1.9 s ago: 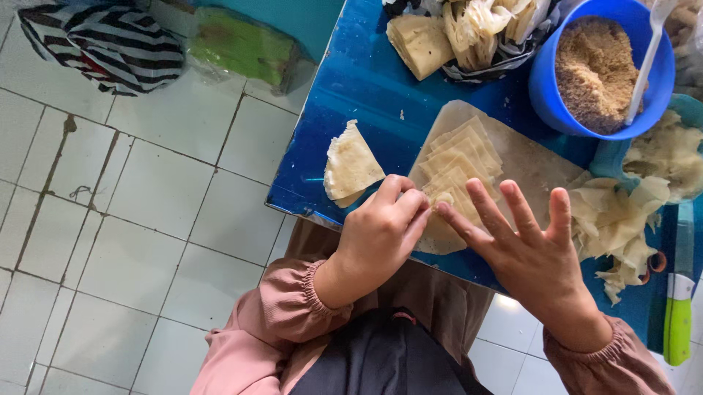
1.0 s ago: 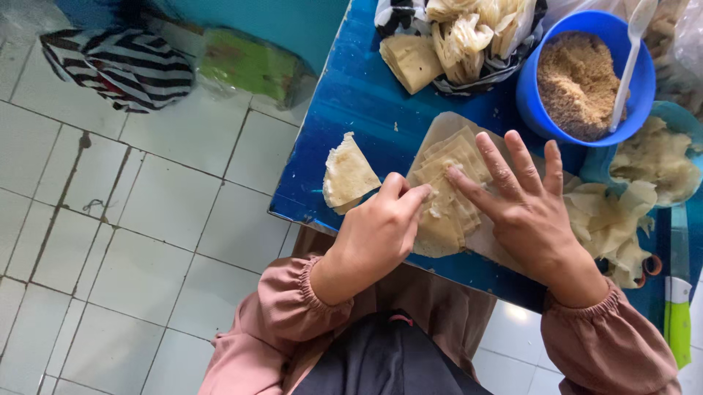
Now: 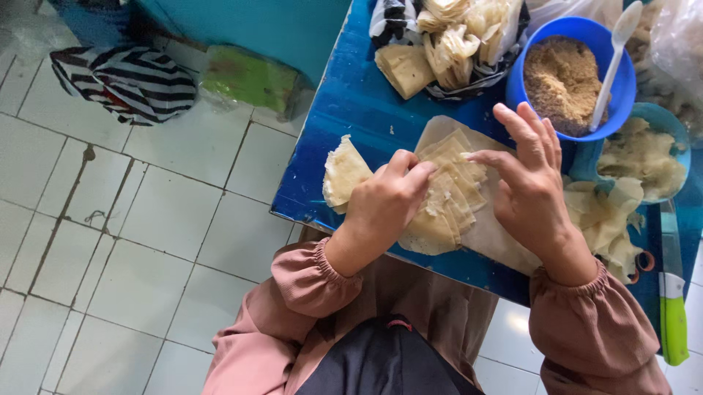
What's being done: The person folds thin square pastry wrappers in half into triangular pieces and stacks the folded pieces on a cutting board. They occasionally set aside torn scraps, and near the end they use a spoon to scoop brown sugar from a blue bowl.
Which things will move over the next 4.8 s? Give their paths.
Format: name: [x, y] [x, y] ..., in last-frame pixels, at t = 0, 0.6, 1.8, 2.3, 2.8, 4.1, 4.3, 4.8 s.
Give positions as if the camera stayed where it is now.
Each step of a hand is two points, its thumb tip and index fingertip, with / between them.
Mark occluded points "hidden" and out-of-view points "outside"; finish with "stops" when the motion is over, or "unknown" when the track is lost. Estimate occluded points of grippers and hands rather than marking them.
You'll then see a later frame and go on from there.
left hand: [428, 185]/[431, 168] [427, 187]/[434, 168] [429, 185]/[434, 170] [427, 183]/[435, 167] [422, 208]/[417, 194] [423, 204]/[424, 186] [417, 208]/[416, 191] [405, 219]/[402, 212]
right hand: [508, 180]/[472, 157] [484, 177]/[469, 147] [489, 170]/[465, 129] [491, 207]/[470, 171] [461, 236]/[435, 197] [467, 221]/[460, 191] [508, 219]/[484, 191] [622, 247]/[626, 190]

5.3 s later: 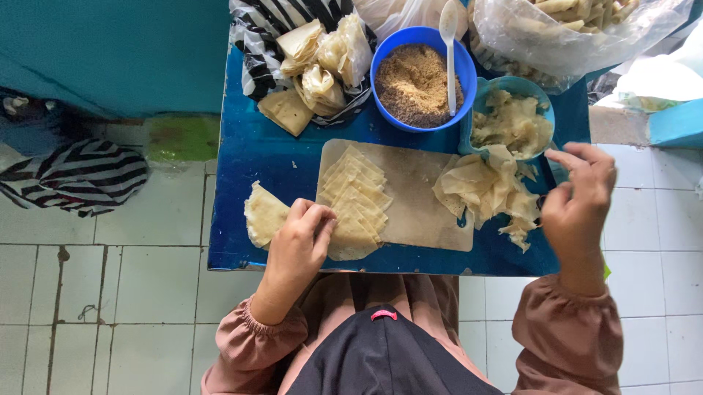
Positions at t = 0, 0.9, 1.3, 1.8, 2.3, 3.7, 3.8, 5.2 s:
white plastic spoon: [450, 57] [450, 57] [450, 57] [450, 57] [450, 57] [444, 51] [442, 54] [497, 101]
thin triangular pastry wrapper: [351, 239] [344, 236] [344, 227] [364, 212] [442, 211] [424, 209] stops
left hand: [333, 220]/[331, 217] [336, 211]/[330, 211] [336, 208]/[329, 208] [375, 226]/[355, 194] [418, 202]/[418, 195] [406, 212]/[406, 197] [404, 214]/[405, 199] [401, 221]/[405, 199]
right hand: [566, 191]/[544, 156] [389, 257]/[356, 241] [374, 234]/[357, 202] [394, 199]/[383, 159] [461, 201]/[457, 151] [444, 94]/[453, 95] [443, 96]/[452, 97] [531, 88]/[518, 94]

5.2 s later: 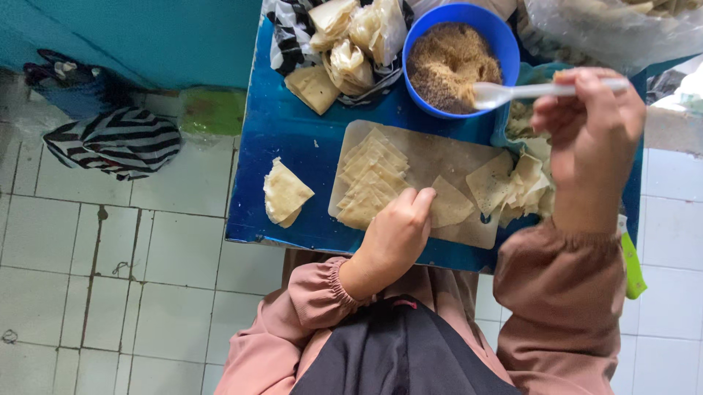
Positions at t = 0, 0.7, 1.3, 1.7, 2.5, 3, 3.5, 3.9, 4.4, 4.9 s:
white plastic spoon: [547, 91] [469, 236] [460, 69] stops
thin triangular pastry wrapper: [448, 204] [446, 204] [448, 204] [445, 207] [441, 200] [440, 198] [437, 201] [437, 199] [440, 205] [436, 196]
left hand: [424, 214]/[431, 192] [425, 215]/[431, 190] [437, 214]/[433, 211] [436, 221]/[431, 216] [427, 229]/[434, 217] [432, 214]/[429, 204] [427, 215]/[421, 211] [415, 221]/[419, 212] [422, 224]/[427, 214] [399, 207]/[413, 169]
right hand: [590, 78]/[573, 84] [481, 264]/[481, 256] [502, 112]/[522, 89] [463, 217]/[470, 214] [470, 232]/[453, 213] [451, 216]/[450, 207] [450, 212]/[451, 204] [448, 218]/[448, 208] [459, 228]/[447, 209] [450, 212]/[441, 185]

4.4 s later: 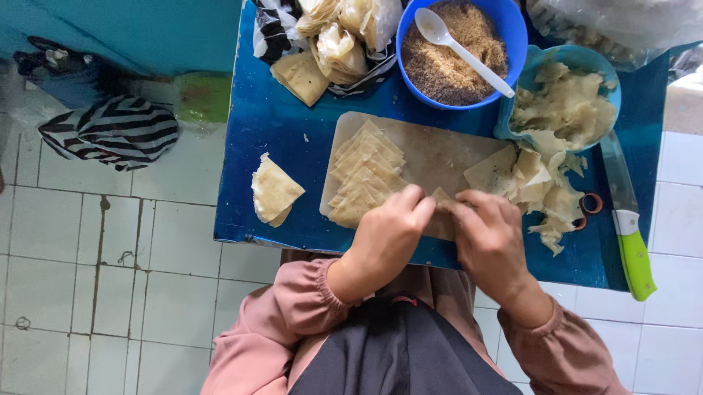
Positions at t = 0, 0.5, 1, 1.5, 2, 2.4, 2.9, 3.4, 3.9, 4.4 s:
white plastic spoon: [464, 53] [464, 53] [464, 53] [464, 53] [464, 53] [464, 53] [463, 48] [505, 49] [531, 106] [451, 229]
thin triangular pastry wrapper: [354, 207] [354, 207] [354, 207] [361, 205] [384, 206] [412, 213] [429, 219] [426, 215] stops
left hand: [420, 220]/[426, 209] [396, 202]/[411, 162] [341, 171]/[336, 144] [355, 176]/[348, 175] [356, 181]/[350, 180] [336, 196]/[341, 174] [414, 214]/[414, 205] [418, 208]/[412, 199] [402, 216]/[402, 192] [402, 213]/[403, 190]
right hand: [460, 224]/[448, 204] [451, 206]/[442, 178] [701, 16]/outside [409, 236]/[384, 218] [436, 239]/[412, 220] [466, 239]/[446, 222] [498, 76]/[510, 69] [521, 44]/[513, 42] [586, 115]/[567, 113] [487, 260]/[485, 251]

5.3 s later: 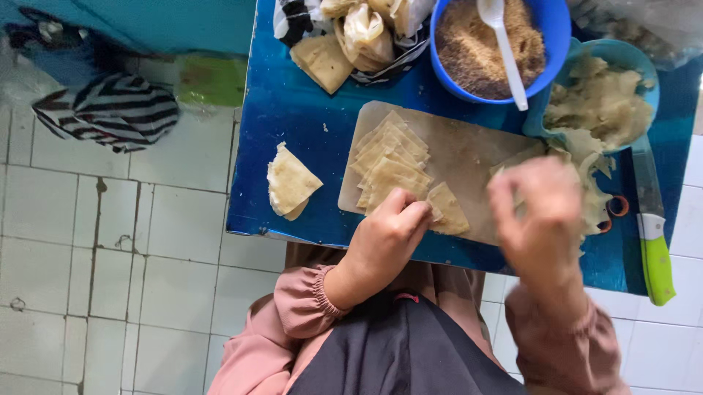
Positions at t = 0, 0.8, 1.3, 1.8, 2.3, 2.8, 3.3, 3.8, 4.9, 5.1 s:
thin triangular pastry wrapper: [446, 211] [444, 203] [442, 205] [441, 205] [442, 201] [440, 201] [446, 199] [438, 187] hidden hidden
left hand: [430, 221]/[427, 209] [427, 224]/[439, 208] [430, 242]/[430, 222] [428, 227]/[423, 219] [426, 201]/[426, 195] [420, 216]/[427, 203] [433, 212]/[446, 185] [422, 207]/[434, 185] unknown
right hand: [495, 177]/[499, 181] [448, 224]/[450, 214] [448, 224]/[450, 222] [447, 224]/[450, 217] [447, 223]/[446, 211] [445, 218]/[451, 203] [450, 211]/[448, 198] [451, 203]/[449, 182] [506, 222]/[510, 188] [458, 191]/[451, 155]

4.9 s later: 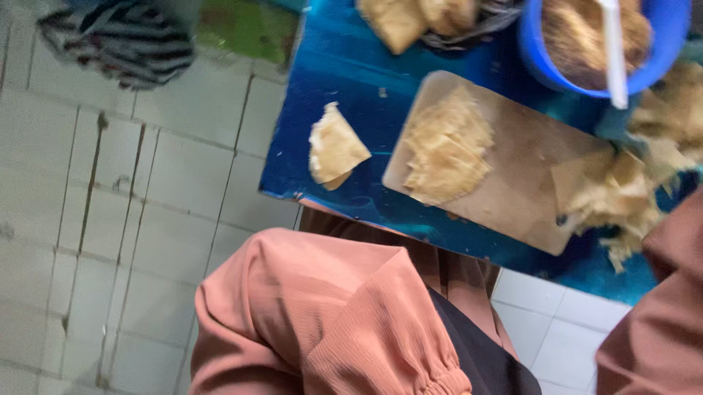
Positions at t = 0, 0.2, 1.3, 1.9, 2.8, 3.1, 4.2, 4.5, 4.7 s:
white plastic spoon: [613, 42] [613, 42] [613, 42] [613, 42] [613, 42] [618, 35] [686, 88] [576, 199] [550, 226]
thin triangular pastry wrapper: [444, 173] [444, 173] [484, 196] [477, 196] [503, 198] [506, 199] [502, 200] [500, 198] [496, 198]
right hand: [585, 240]/[607, 205] [522, 194]/[527, 154] [506, 235]/[499, 205] [483, 213]/[490, 208] [580, 179]/[589, 173] [589, 85]/[612, 79] outside/[695, 102] [627, 217]/[601, 207] [580, 250]/[571, 234]

